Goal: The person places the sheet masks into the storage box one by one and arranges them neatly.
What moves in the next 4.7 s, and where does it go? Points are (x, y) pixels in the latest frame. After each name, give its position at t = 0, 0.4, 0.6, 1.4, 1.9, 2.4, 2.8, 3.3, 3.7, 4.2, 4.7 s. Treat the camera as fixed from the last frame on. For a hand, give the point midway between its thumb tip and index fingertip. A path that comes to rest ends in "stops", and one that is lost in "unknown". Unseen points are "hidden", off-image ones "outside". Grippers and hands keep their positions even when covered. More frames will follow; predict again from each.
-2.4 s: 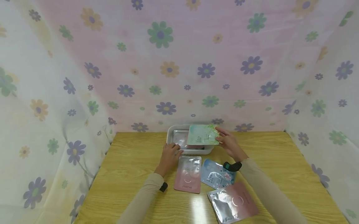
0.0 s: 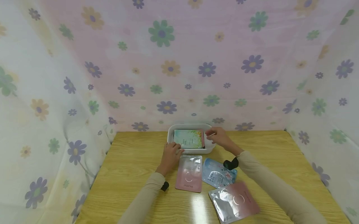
pink and silver sheet mask packet: (234, 202) (234, 202) (234, 202) (234, 202) (234, 202) (235, 203) (232, 201) (229, 201) (231, 202) (230, 198) (230, 191)
right hand: (210, 136) (220, 141) (226, 145) (248, 168) (253, 181) (252, 193) (251, 196) (252, 197) (250, 196) (249, 193) (249, 186)

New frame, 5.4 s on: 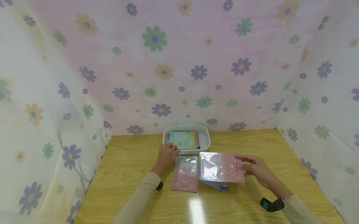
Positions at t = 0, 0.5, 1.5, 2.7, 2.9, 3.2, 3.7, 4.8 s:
pink and silver sheet mask packet: (222, 167) (217, 153) (205, 140) (186, 138) (185, 139) stops
right hand: (242, 162) (237, 148) (222, 136) (202, 133) (200, 135) (199, 137) (200, 137) (219, 145)

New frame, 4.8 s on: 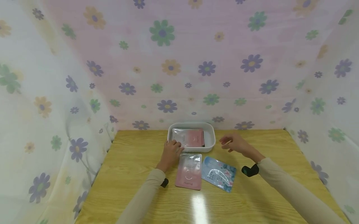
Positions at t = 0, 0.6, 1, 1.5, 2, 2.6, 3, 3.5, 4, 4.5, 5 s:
blue floral sheet mask packet: (218, 174) (218, 174) (218, 174) (219, 174) (221, 173) (220, 174) (220, 172) (224, 168) (228, 160) (226, 148) (220, 140)
right hand: (225, 144) (232, 155) (237, 166) (236, 172) (240, 169) (234, 173) (237, 173) (243, 167) (247, 159) (245, 146) (240, 139)

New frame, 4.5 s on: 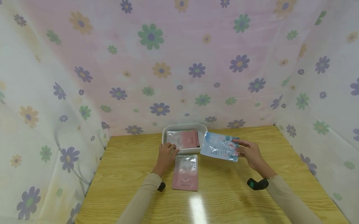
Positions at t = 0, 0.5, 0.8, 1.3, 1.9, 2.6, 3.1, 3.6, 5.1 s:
blue floral sheet mask packet: (220, 147) (214, 139) (209, 136) (200, 136) (189, 136) (183, 140) stops
right hand: (238, 144) (232, 137) (226, 134) (216, 131) (204, 131) (198, 137) (199, 138) (200, 140) (204, 163)

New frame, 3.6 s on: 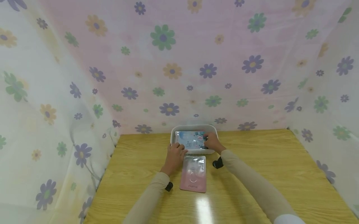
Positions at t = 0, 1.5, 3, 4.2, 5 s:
pink and silver sheet mask packet: (194, 174) (194, 174) (193, 172) (207, 174) (214, 170)
right hand: (209, 141) (212, 165) (207, 182) (222, 176) (232, 167)

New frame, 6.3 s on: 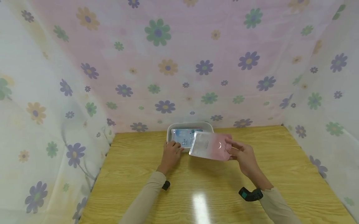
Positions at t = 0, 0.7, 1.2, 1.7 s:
pink and silver sheet mask packet: (211, 146) (207, 133) (199, 131) hidden
right hand: (230, 144) (226, 131) (216, 128) unknown

